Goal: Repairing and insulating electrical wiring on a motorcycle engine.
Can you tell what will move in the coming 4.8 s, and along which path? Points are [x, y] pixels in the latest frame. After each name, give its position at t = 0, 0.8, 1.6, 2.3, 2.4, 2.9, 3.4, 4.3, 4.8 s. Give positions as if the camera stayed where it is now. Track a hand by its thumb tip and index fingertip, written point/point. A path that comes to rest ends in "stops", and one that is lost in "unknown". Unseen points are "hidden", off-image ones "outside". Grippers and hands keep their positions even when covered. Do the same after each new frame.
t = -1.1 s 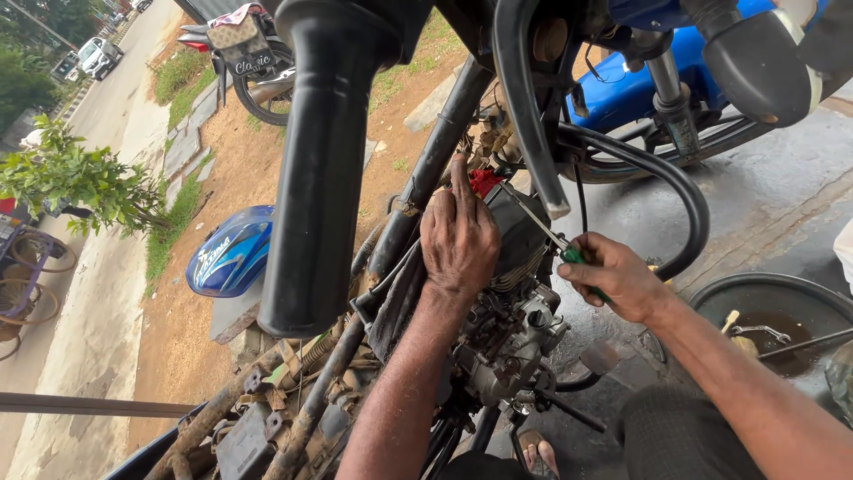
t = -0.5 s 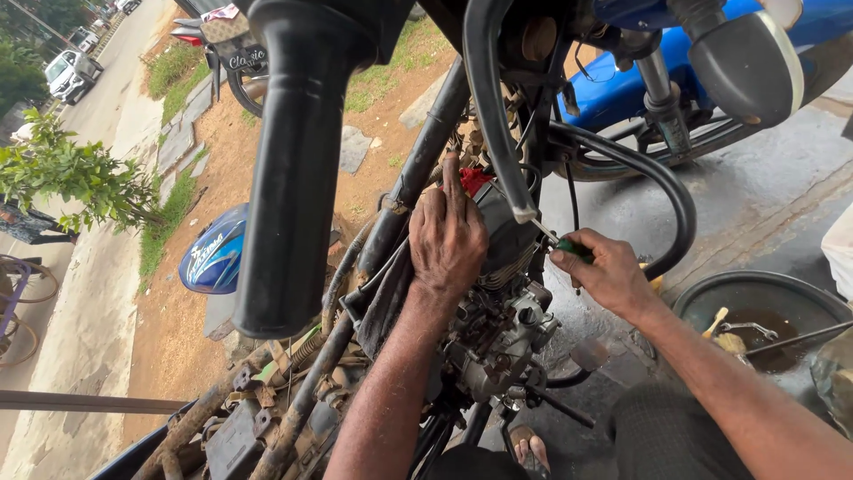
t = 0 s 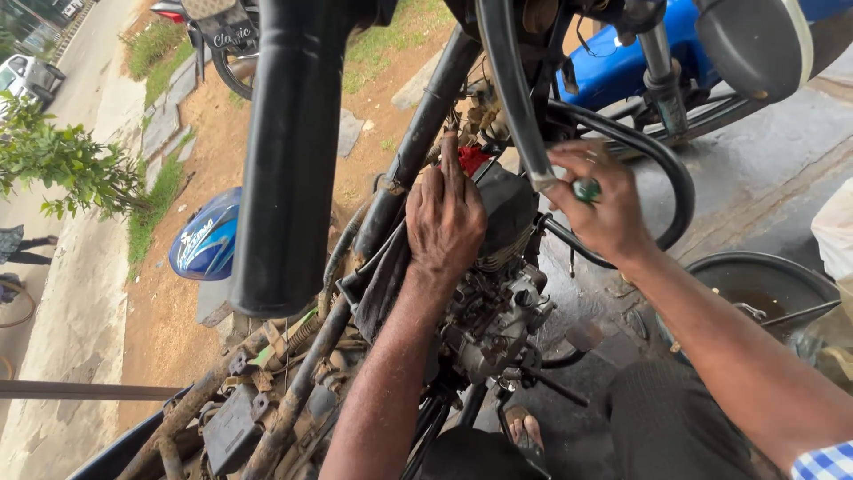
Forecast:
green-handled screwdriver: [581, 184] [501, 92] [483, 118] [566, 239] [569, 229] [605, 242] [620, 315] [562, 222] [552, 224]
dark grey rag: [382, 291] [377, 292] [379, 299] [390, 296] [396, 289] [449, 342] [647, 463] [474, 228] [467, 237]
left hand: [457, 191]/[452, 179] [461, 183]/[453, 176] [460, 184]/[452, 181] [464, 193]/[465, 182] [465, 194]/[470, 180] [467, 198]/[458, 184] [637, 421]/[599, 385] [426, 219]/[439, 210] [421, 214]/[427, 208]
right hand: [545, 189]/[544, 178] [490, 150]/[501, 138] [486, 155]/[497, 143] [580, 281]/[580, 249] [579, 266]/[578, 236] [617, 279]/[614, 253] [600, 383]/[592, 380] [541, 252]/[537, 222] [545, 260]/[541, 222]

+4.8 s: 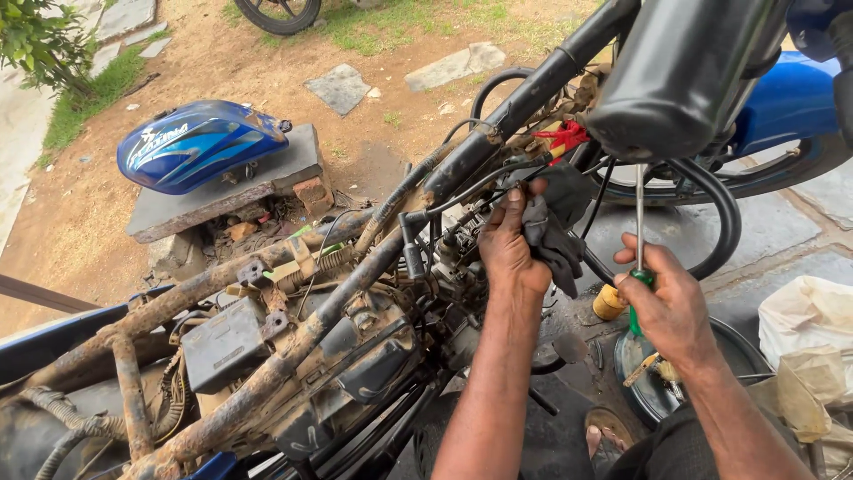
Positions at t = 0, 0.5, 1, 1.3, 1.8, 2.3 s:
green-handled screwdriver: [640, 247] [600, 249] [653, 227] [572, 171] [520, 194] [531, 182]
left hand: [516, 190]/[522, 186] [528, 188]/[526, 186] [528, 206]/[524, 189] [526, 205]/[516, 188] [521, 196]/[512, 187] [521, 190]/[514, 183]
right hand: [621, 278]/[625, 242] [604, 288]/[606, 245] [623, 260]/[629, 245] [567, 172]/[576, 135] [532, 166]/[523, 133] [542, 158]/[531, 128]

